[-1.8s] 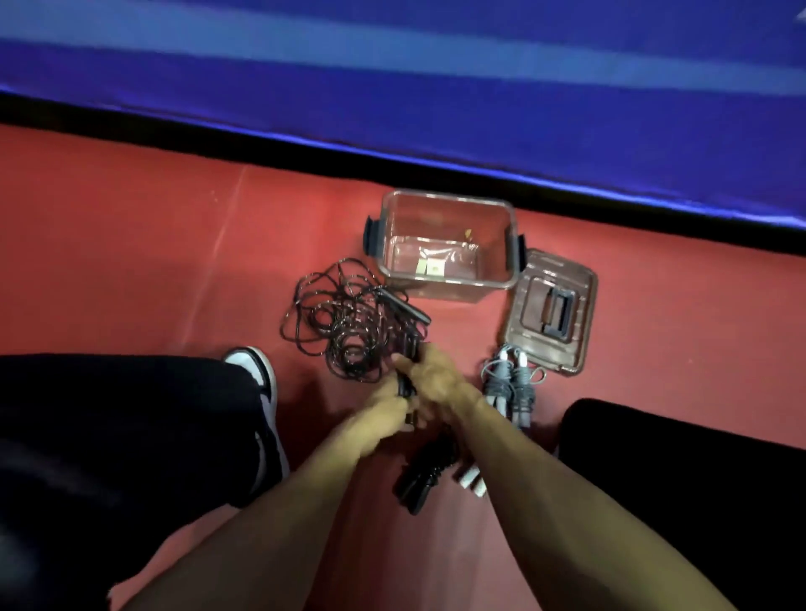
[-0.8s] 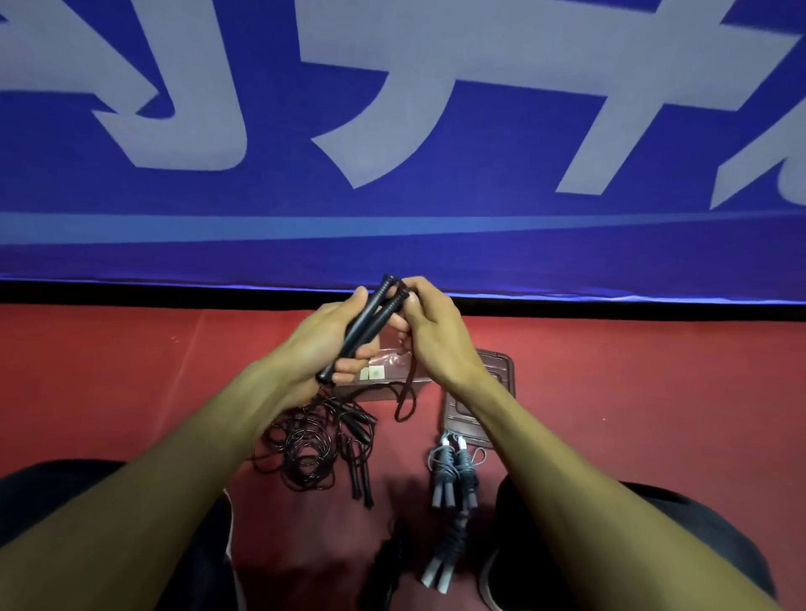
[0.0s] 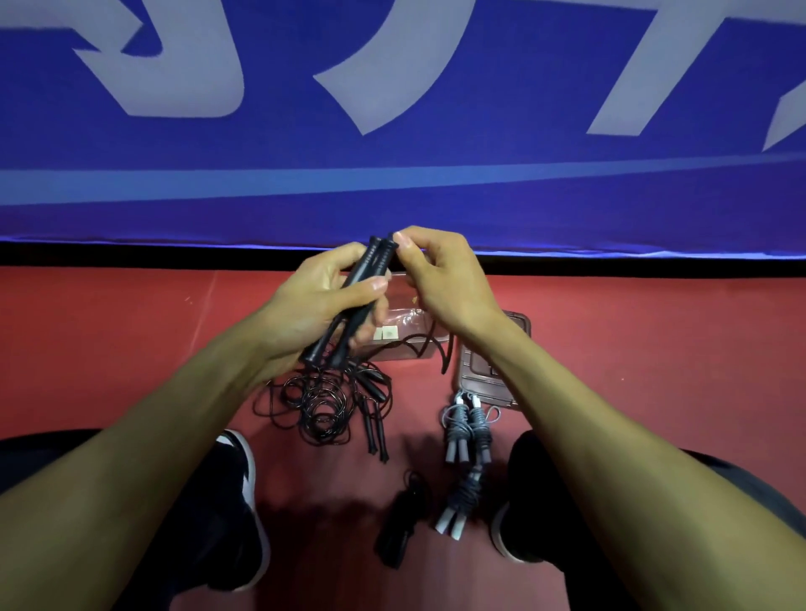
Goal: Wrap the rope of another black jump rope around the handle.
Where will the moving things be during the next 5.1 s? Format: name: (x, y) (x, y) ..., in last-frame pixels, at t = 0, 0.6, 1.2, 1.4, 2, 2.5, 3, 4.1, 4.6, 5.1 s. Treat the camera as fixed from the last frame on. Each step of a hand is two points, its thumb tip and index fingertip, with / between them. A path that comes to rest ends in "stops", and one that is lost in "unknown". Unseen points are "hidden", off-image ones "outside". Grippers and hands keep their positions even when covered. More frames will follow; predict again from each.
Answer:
black jump rope: (354, 300) (374, 295) (357, 291) (354, 290) (369, 297) (356, 302) (361, 288) (360, 304) (351, 314) (358, 310)
left hand: (387, 278)/(390, 276) (402, 289)/(365, 304) (394, 284)/(358, 315) (397, 280)/(389, 295) (395, 301)/(369, 291) (382, 276)/(378, 274) (390, 290)/(386, 282) (383, 298)/(363, 290) (380, 302)/(359, 285) (376, 308)/(361, 281)
right hand: (397, 234)/(387, 263) (388, 239)/(384, 281) (371, 245)/(390, 288) (367, 253)/(390, 284) (367, 250)/(384, 289) (370, 257)/(389, 278) (366, 258)/(378, 297) (357, 275)/(378, 305) (368, 279)/(367, 294) (358, 276)/(364, 293)

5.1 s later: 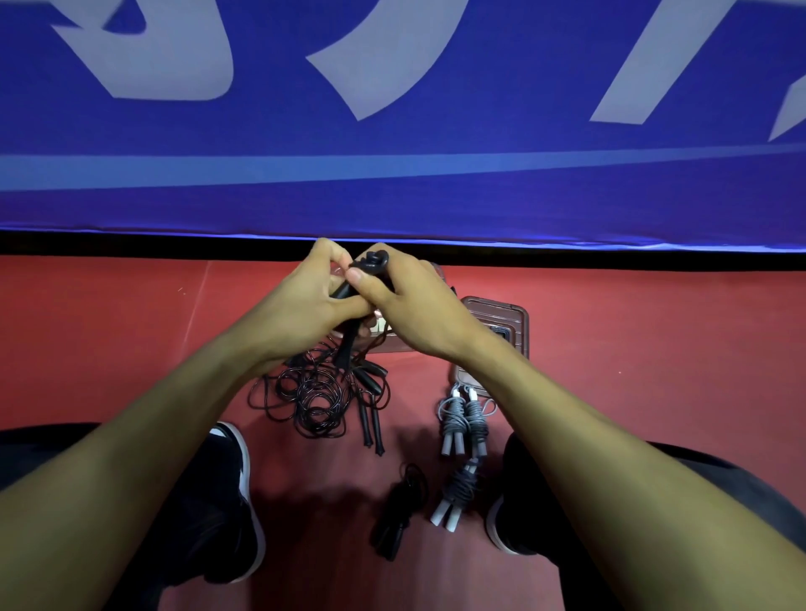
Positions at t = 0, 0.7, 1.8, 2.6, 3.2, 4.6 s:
black jump rope: (351, 302) (357, 299) (352, 288) (350, 274) (353, 283) (345, 302)
left hand: (370, 301)/(354, 273) (362, 267)/(386, 296) (378, 294)/(382, 290) (354, 238)/(378, 273) (377, 254)/(374, 288) (376, 287)/(374, 275)
right hand: (351, 268)/(357, 285) (358, 240)/(376, 279) (362, 239)/(369, 274) (366, 236)/(384, 280) (377, 257)/(372, 292) (372, 273)/(359, 291)

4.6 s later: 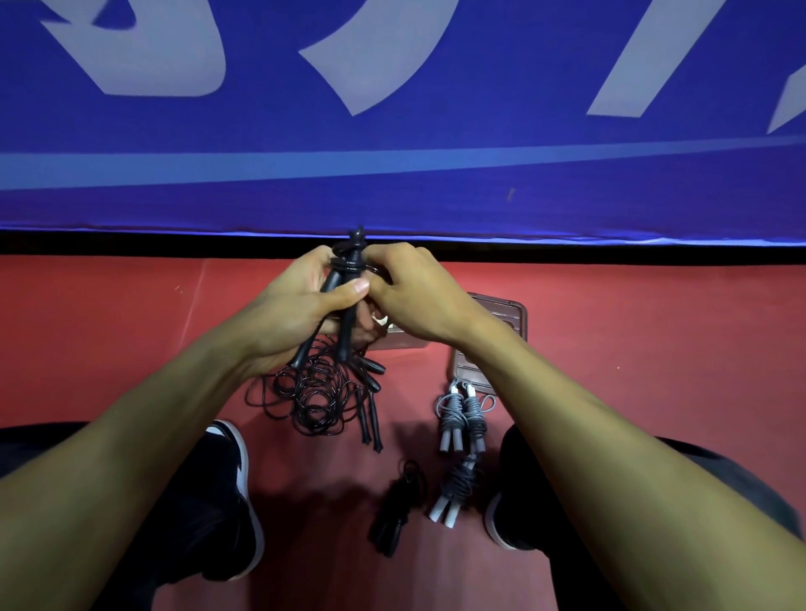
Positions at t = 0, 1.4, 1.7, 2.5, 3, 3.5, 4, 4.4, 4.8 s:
black jump rope: (339, 299) (341, 302) (335, 300) (324, 289) (343, 302) (346, 315) (342, 316) (330, 315) (335, 309)
left hand: (370, 283)/(368, 272) (367, 295)/(355, 263) (368, 281)/(370, 265) (365, 282)/(367, 256) (371, 290)/(379, 267) (378, 309)/(367, 285) (380, 305)/(364, 280) (377, 305)/(361, 281) (373, 283)/(375, 276)
right hand: (365, 269)/(353, 288) (370, 292)/(356, 283) (362, 285)/(361, 309) (361, 282)/(356, 300) (367, 292)/(368, 307) (372, 304)/(365, 310) (368, 305)/(351, 308) (362, 306)/(345, 315) (369, 293)/(361, 299)

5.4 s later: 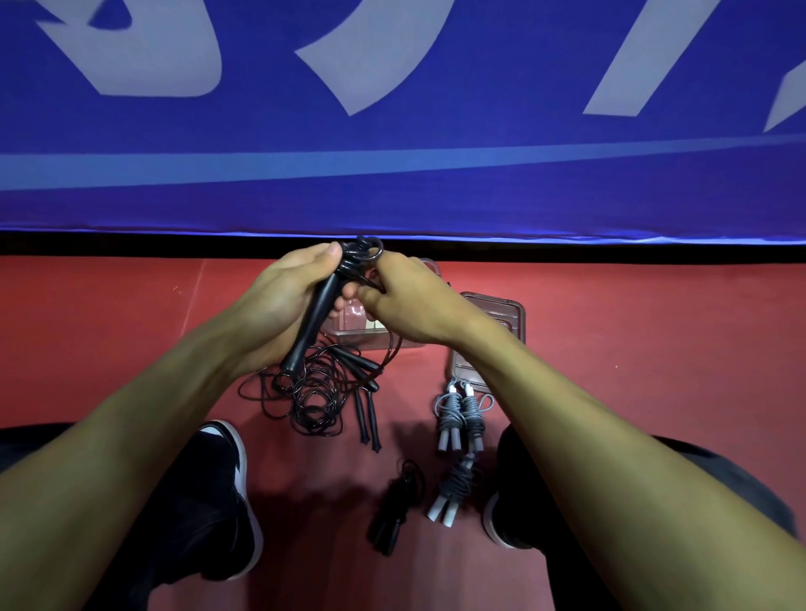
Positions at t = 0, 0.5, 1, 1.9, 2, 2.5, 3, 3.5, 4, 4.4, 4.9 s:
black jump rope: (326, 300) (338, 309) (331, 305) (317, 298) (312, 298) (298, 298) (322, 295) (313, 291) (314, 294) (316, 300) (321, 295)
left hand: (345, 247)/(367, 264) (367, 291)/(362, 278) (361, 281)/(344, 269) (362, 273)/(331, 269) (352, 275)/(334, 266) (328, 231)/(343, 243) (346, 268)/(339, 257) (346, 262)/(316, 248) (356, 265)/(323, 241) (349, 257)/(337, 243) (358, 277)/(351, 252)
right hand: (362, 283)/(356, 285) (362, 290)/(372, 310) (353, 299)/(360, 318) (367, 305)/(370, 316) (361, 306)/(373, 317) (362, 292)/(359, 314) (360, 288)/(361, 310) (344, 287)/(346, 307) (331, 290)/(333, 314) (331, 295)/(341, 316) (334, 301)/(367, 319)

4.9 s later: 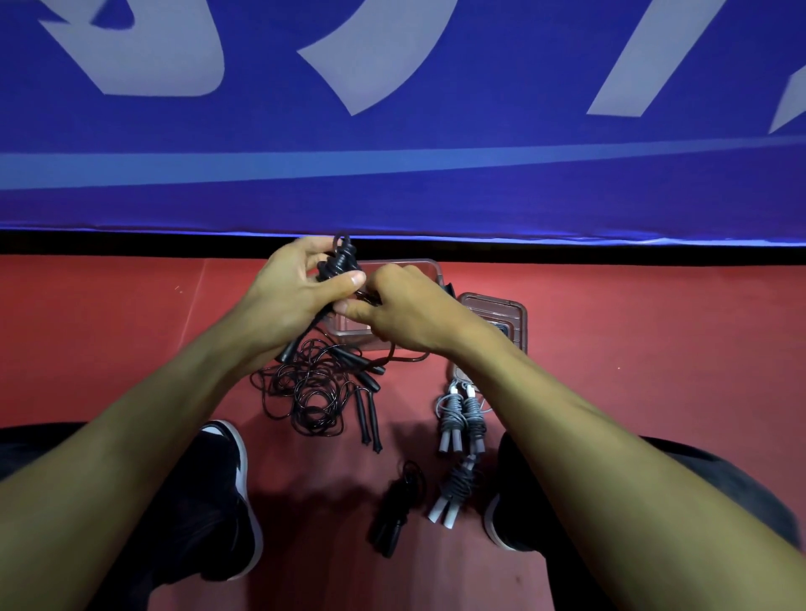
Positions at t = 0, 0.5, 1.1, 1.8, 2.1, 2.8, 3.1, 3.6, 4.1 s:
black jump rope: (322, 296) (312, 288) (314, 292) (338, 283) (334, 267) (323, 260) (328, 265) (326, 267) (329, 260)
left hand: (360, 277)/(353, 253) (329, 217)/(356, 242) (354, 275)/(353, 248) (369, 270)/(379, 259) (362, 265)/(350, 263) (337, 269)/(352, 243) (360, 277)/(359, 247) (356, 275)/(352, 257) (360, 282)/(356, 243)
right hand: (336, 302)/(369, 320) (320, 278)/(376, 318) (317, 306)/(367, 324) (338, 293)/(353, 310) (346, 293)/(365, 316) (375, 258)/(366, 293) (368, 257)/(361, 268) (394, 261)/(375, 259) (374, 259)/(379, 253)

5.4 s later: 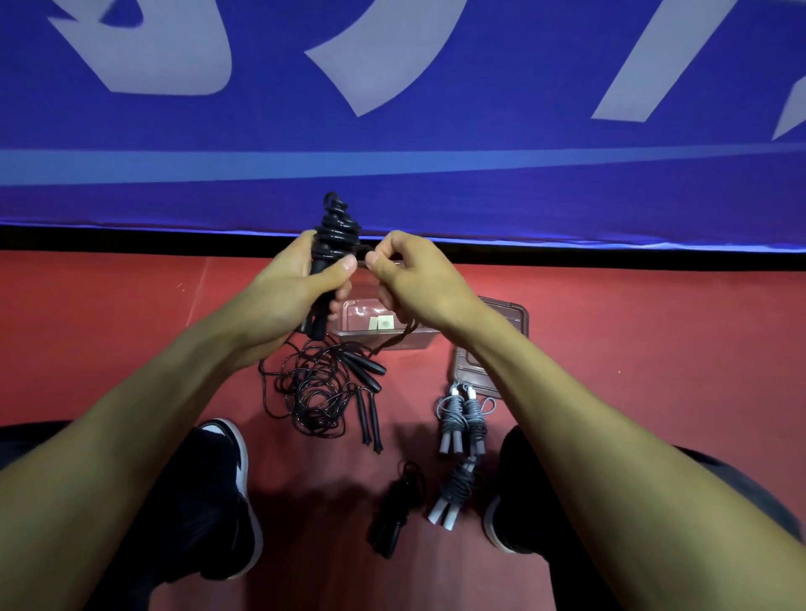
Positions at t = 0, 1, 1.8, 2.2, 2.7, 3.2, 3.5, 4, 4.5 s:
black jump rope: (327, 262) (320, 263) (308, 266) (321, 274) (314, 283) (333, 279) (325, 284) (331, 280) (332, 293)
left hand: (358, 256)/(358, 258) (360, 260)/(334, 239) (347, 245)/(335, 246) (349, 244)/(362, 257) (363, 275)/(336, 254) (362, 273)/(354, 256) (367, 264)/(345, 254) (348, 250)/(368, 245) (368, 263)/(357, 252)
right hand: (370, 253)/(380, 273) (359, 267)/(364, 289) (359, 267)/(371, 305) (356, 273)/(361, 308) (354, 294)/(370, 331) (333, 293)/(381, 313) (329, 299)/(358, 309) (338, 291)/(376, 314) (315, 301)/(352, 324)

